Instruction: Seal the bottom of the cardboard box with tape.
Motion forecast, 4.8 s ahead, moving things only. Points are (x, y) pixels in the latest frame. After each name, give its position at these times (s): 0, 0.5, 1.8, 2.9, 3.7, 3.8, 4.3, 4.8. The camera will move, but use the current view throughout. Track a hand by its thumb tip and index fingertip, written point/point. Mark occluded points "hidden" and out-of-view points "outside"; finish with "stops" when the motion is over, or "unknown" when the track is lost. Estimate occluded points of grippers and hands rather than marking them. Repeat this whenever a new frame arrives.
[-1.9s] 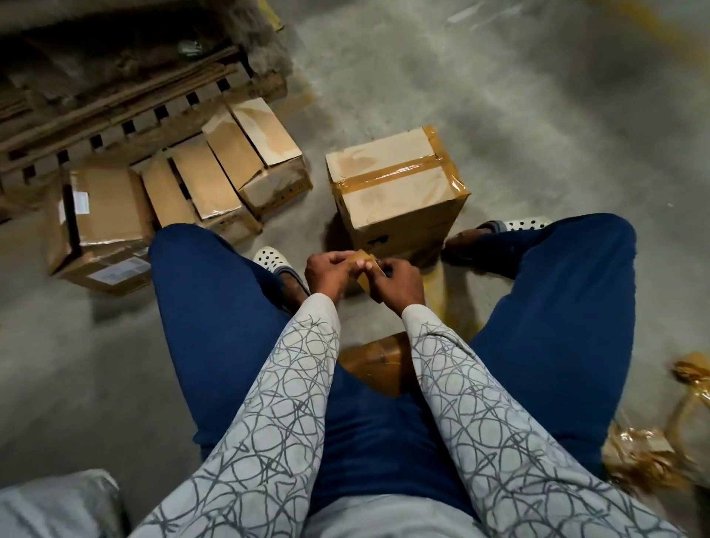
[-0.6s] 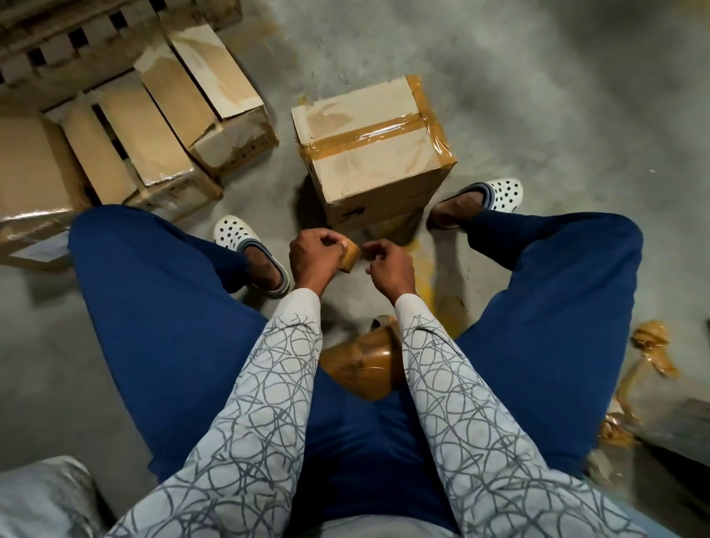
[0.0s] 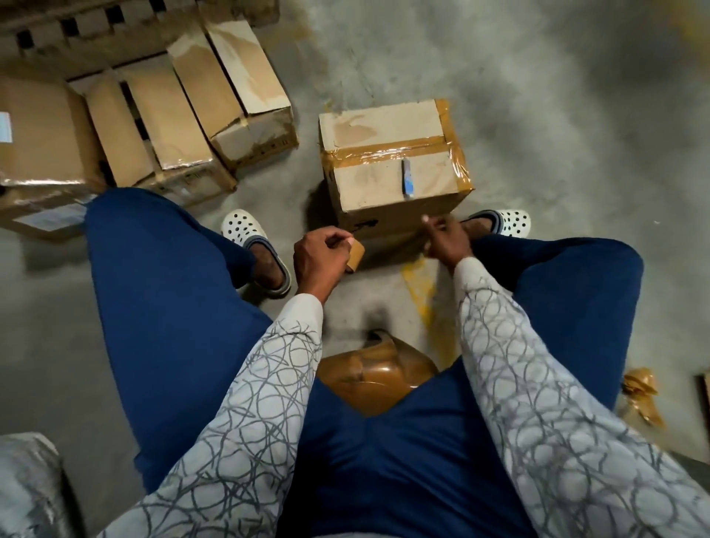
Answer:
brown packing tape roll: (353, 255) (361, 261) (344, 269) (346, 202) (335, 211) (337, 209) (344, 207) (344, 222)
left hand: (349, 239)/(351, 235) (356, 240)/(357, 236) (335, 228)/(335, 220) (329, 124)/(325, 115) (323, 108)/(317, 103) (326, 108)/(322, 101) (325, 110)/(324, 106) (321, 117)/(320, 116)
right hand: (420, 217)/(426, 226) (347, 270)/(354, 258) (339, 263)/(347, 278) (326, 213)/(339, 202) (325, 199)/(337, 208) (329, 196)/(342, 202) (336, 202)/(352, 197) (337, 218)/(349, 212)

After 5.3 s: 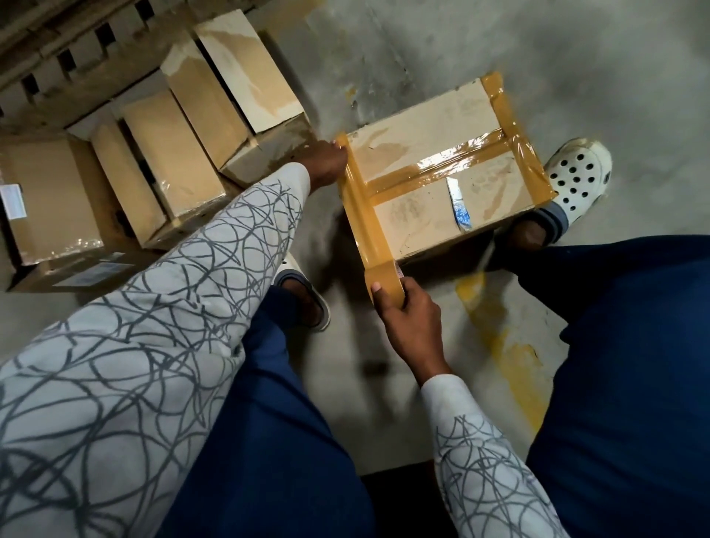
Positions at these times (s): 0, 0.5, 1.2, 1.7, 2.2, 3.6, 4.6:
brown packing tape roll: (385, 285) (394, 304) (409, 307) (400, 298) (397, 294) (408, 312) (413, 346)
small blade with blue grip: (458, 203) (458, 203) (458, 203) (458, 203) (458, 203) (448, 200) (463, 296)
left hand: (345, 153)/(335, 162) (341, 175)/(343, 149) (392, 231)/(354, 216) (343, 145)/(333, 137) (354, 211)/(331, 219) (403, 307)/(408, 316) (393, 325)/(400, 332)
right hand: (379, 282)/(387, 277) (392, 297)/(399, 299) (395, 300)/(395, 304) (402, 296)/(406, 298) (400, 291)/(403, 295) (442, 209)/(466, 192) (485, 304)/(472, 295)

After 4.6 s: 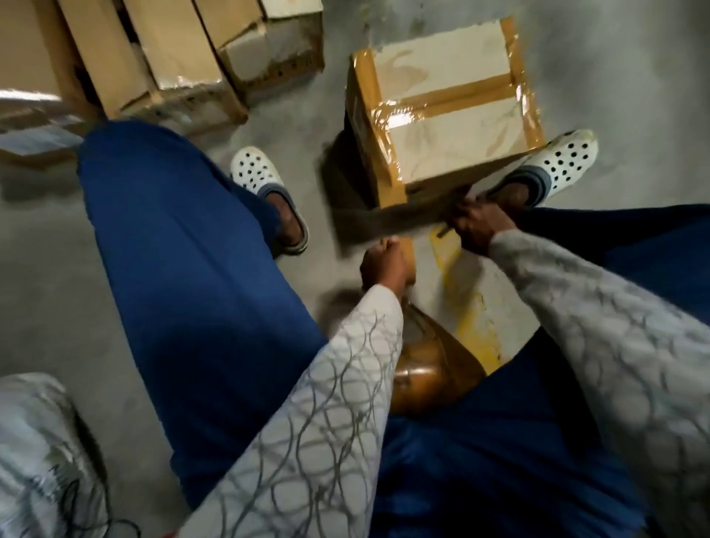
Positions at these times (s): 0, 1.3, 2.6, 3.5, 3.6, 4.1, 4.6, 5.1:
brown packing tape roll: (403, 261) (412, 274) (403, 290) (406, 284) (406, 284) (415, 235) (409, 210) (433, 223)
small blade with blue grip: (449, 227) (524, 219) (487, 243) (497, 248) (497, 247) (528, 235) (515, 268) (501, 259)
left hand: (391, 237)/(392, 249) (408, 196)/(384, 151) (397, 195)/(392, 189) (394, 165)/(388, 169) (392, 165)/(382, 171) (422, 212)/(424, 226) (423, 234)/(424, 216) (420, 247)/(435, 242)
right hand: (470, 233)/(459, 226) (467, 239)/(455, 246) (444, 251)/(438, 257) (448, 250)/(444, 255) (448, 249)/(444, 254) (461, 216)/(457, 220) (445, 236)/(453, 229) (448, 239)/(451, 235)

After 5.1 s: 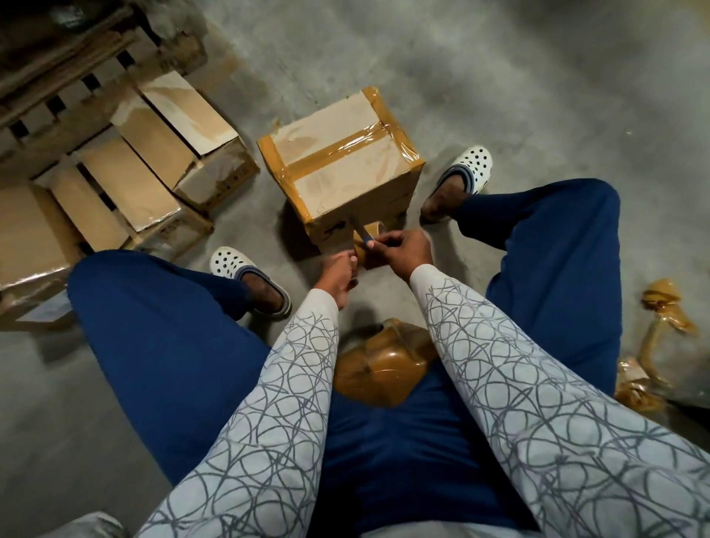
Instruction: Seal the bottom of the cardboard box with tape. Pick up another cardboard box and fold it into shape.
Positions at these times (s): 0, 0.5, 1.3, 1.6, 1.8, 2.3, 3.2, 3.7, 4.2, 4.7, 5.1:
taped PICO cardboard box: (342, 169) (342, 169) (342, 169) (342, 169) (339, 160) (335, 156) (349, 212) (349, 206) (358, 238) (352, 240) (333, 212)
brown packing tape roll: (369, 242) (410, 269) (372, 305) stops
small blade with blue grip: (363, 233) (393, 268) (317, 262) stops
left hand: (355, 261)/(366, 253) (348, 272)/(354, 269) (310, 250)/(309, 247) (323, 238)/(307, 229) (312, 213)/(317, 221) (284, 201)/(287, 201) (243, 200)/(252, 201) (277, 240)/(254, 191) (303, 235)/(288, 220) (257, 232)/(262, 237) (259, 240)/(272, 237)
right hand: (368, 245)/(372, 242) (395, 266)/(406, 268) (392, 225)/(392, 225) (393, 184)/(414, 169) (393, 165)/(420, 154) (381, 178)/(404, 170) (425, 168)/(419, 163) (438, 176)/(436, 153) (363, 230)/(434, 166) (420, 193)/(418, 173) (402, 175)/(400, 170)

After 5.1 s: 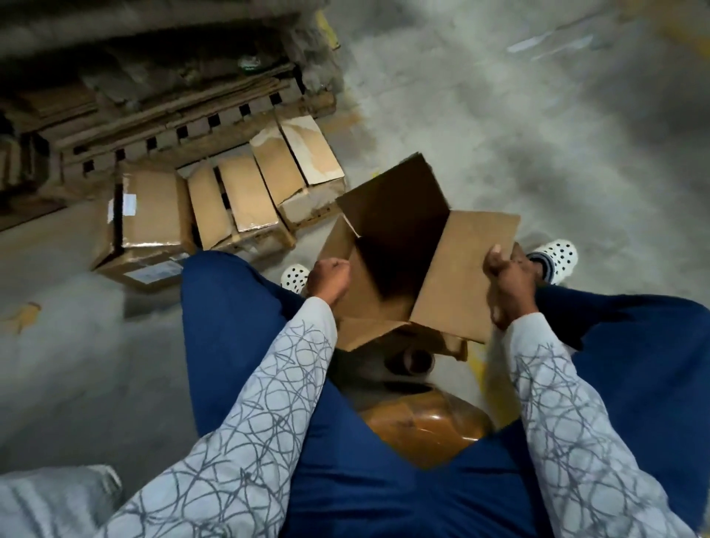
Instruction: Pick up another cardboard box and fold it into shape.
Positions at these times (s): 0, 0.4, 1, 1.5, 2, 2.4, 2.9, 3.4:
taped PICO cardboard box: (413, 264) (416, 258) (428, 300) (422, 301) (426, 294) (429, 288) (428, 283) (388, 135)
left hand: (345, 269)/(356, 270) (353, 291)/(319, 280) (371, 303)/(365, 297) (373, 307)/(367, 303) (396, 308)/(386, 274) (397, 326)/(366, 304) (387, 320)/(381, 304) (366, 184)/(349, 171)
right hand: (492, 249)/(490, 244) (505, 251)/(507, 240) (418, 308)/(425, 306) (400, 331)/(404, 324) (411, 293)/(427, 296) (460, 282)/(483, 275) (434, 323)/(454, 335) (413, 175)/(430, 165)

